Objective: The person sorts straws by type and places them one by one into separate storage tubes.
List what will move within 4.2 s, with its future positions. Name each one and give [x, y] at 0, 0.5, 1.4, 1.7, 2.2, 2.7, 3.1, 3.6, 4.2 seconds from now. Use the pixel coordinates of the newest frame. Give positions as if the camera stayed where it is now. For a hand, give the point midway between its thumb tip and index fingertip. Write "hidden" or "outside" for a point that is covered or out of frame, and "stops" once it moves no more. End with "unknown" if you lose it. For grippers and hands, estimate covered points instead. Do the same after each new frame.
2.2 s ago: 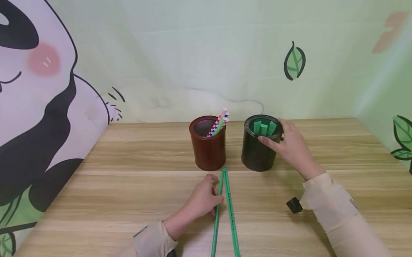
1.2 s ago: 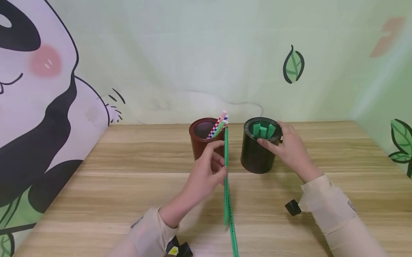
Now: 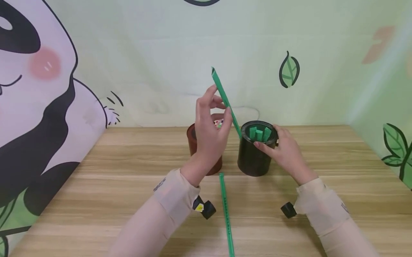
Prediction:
green paper-wrapped straw: [227, 104] [243, 110] [255, 123] [255, 127] hidden hidden hidden hidden hidden
left hand: [220, 100] [234, 103] [248, 121] [250, 124] [246, 124] [240, 130] [232, 147] [227, 159] [222, 175]

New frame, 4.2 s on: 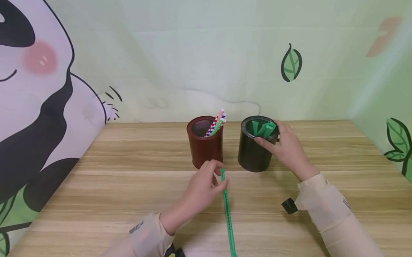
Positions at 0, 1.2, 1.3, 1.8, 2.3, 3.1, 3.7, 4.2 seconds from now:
green paper-wrapped straw: [228, 213] [230, 215] [230, 215] [229, 215] [226, 216] [225, 212] [225, 188] [225, 148]
left hand: [222, 171] [224, 186] [224, 186] [223, 186] [222, 185] [224, 181] [222, 162] [222, 129]

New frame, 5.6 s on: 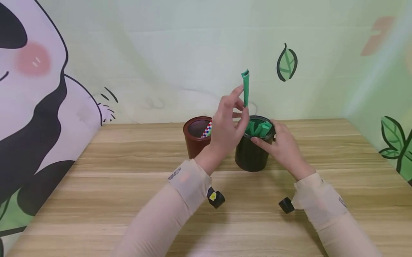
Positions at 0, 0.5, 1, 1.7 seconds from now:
green paper-wrapped straw: [246, 103] [250, 112] [248, 119] hidden
left hand: [239, 101] [244, 111] [243, 117] [242, 122]

